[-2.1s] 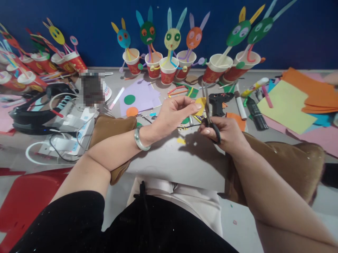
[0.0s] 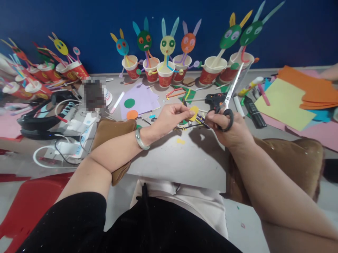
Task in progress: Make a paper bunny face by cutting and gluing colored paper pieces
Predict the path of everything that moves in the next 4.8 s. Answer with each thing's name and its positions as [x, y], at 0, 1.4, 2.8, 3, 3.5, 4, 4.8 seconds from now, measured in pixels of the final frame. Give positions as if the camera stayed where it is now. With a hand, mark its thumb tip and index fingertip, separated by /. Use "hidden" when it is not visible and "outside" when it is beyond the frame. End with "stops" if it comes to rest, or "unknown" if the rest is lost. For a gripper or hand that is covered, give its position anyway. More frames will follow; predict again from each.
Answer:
black-handled scissors: [227, 105] [232, 104] [218, 108] [221, 106] [216, 109] [218, 108] [222, 108]
small yellow paper cutout: [193, 112] [202, 118] [199, 120] [198, 119] [199, 118] [198, 119] [198, 115]
left hand: [205, 110]/[190, 116] [207, 121]/[197, 124] [207, 126]/[192, 125] [200, 123]/[193, 126] [200, 123]/[194, 126] [203, 127]/[194, 129] [203, 118]/[193, 122]
right hand: [202, 114]/[212, 123] [206, 111]/[214, 121] [194, 119]/[205, 123] [198, 114]/[210, 124] [193, 116]/[204, 122] [192, 119]/[204, 124] [197, 115]/[207, 126]

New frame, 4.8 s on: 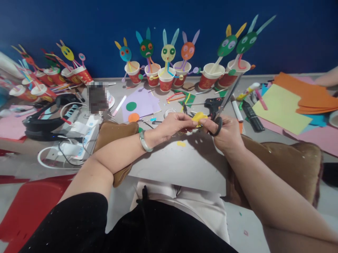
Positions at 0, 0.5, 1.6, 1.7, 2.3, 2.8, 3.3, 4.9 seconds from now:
black-handled scissors: [220, 112] [225, 111] [224, 111] [224, 111] [215, 122] [230, 118] [235, 117] [231, 124]
small yellow paper cutout: [198, 118] [197, 112] [195, 113] [195, 114] [200, 132] [194, 140] [191, 139] [187, 141]
small yellow paper cutout: hidden [207, 116] [202, 118] [202, 119] [201, 138] stops
left hand: [202, 122]/[193, 125] [200, 117]/[195, 118] [196, 120]/[193, 122] [195, 119]/[192, 122] [195, 132]/[193, 137] [187, 140]/[185, 142] [188, 142]/[183, 145] unknown
right hand: [197, 118]/[206, 129] [201, 114]/[209, 125] [201, 116]/[207, 125] [201, 115]/[208, 125] [207, 130]/[215, 134] [228, 129]/[243, 132] [232, 126]/[247, 123] [202, 146]/[206, 150]

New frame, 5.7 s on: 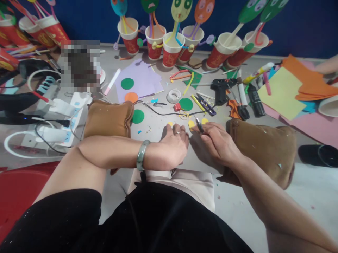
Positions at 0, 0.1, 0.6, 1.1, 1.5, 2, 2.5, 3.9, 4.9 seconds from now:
black ballpoint pen: [201, 129] [213, 120] [221, 122] [235, 133] [233, 129] [230, 133] [225, 136] [228, 135] [228, 135]
left hand: [181, 158]/[187, 133] [184, 160]/[192, 134] [185, 165]/[194, 138] [182, 165]/[198, 143] [184, 165]/[199, 143] [182, 166]/[196, 142] [182, 165]/[196, 143] [181, 165]/[194, 141] [178, 169]/[191, 146]
right hand: [202, 135]/[198, 135] [209, 128]/[208, 129] [220, 120]/[212, 114] [218, 121]/[218, 123] [223, 122]/[223, 117] [209, 126]/[208, 125] [204, 128]/[204, 127] [205, 131]/[205, 131] [204, 132]/[204, 132]

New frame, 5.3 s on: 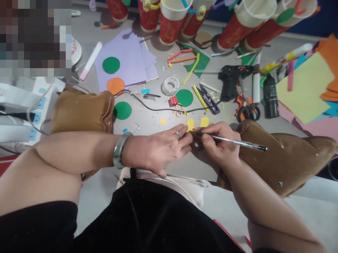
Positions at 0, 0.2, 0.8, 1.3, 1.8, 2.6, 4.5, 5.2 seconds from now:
black ballpoint pen: [230, 140] [230, 140] [229, 139] [227, 137] [226, 137] [227, 137] [246, 138] [225, 139]
right hand: [200, 134]/[201, 134] [201, 133]/[201, 134] [200, 130]/[201, 130] [199, 129]/[200, 129] [200, 127]/[201, 127] [201, 128]/[201, 128] [214, 126]/[212, 124] [199, 128]/[201, 127]

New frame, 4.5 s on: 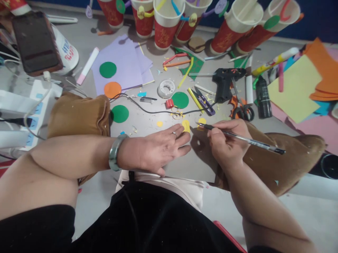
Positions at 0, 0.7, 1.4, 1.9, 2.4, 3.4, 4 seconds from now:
black ballpoint pen: [240, 138] [221, 139] [219, 140] [219, 139] [220, 141] [221, 143] [221, 140]
right hand: [209, 128]/[208, 125] [195, 130]/[197, 129] [194, 130]/[196, 128] [195, 131]/[196, 130] [195, 132]/[196, 131] [194, 134]/[196, 134] [196, 129]/[197, 130]

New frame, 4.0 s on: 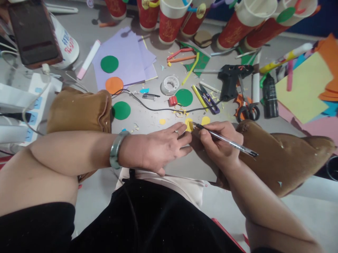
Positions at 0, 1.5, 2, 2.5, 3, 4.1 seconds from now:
small yellow paper cutout: [189, 125] [189, 125] [189, 125] [184, 120] [182, 119] [178, 123]
small yellow paper cutout: [205, 121] [205, 121] [205, 121] [205, 124] [200, 122] [191, 129]
black ballpoint pen: [225, 140] [229, 143] [244, 146] [226, 132] [219, 145] [252, 139]
left hand: [165, 170]/[191, 148] [166, 171]/[191, 151] [164, 169]/[189, 148] [168, 164]/[184, 144] [176, 161]/[186, 136] [175, 164]/[190, 143]
right hand: [200, 128]/[200, 129] [201, 133]/[201, 133] [211, 131]/[211, 132] [212, 125]/[211, 111] [202, 132]/[198, 121] [225, 125]/[217, 121]

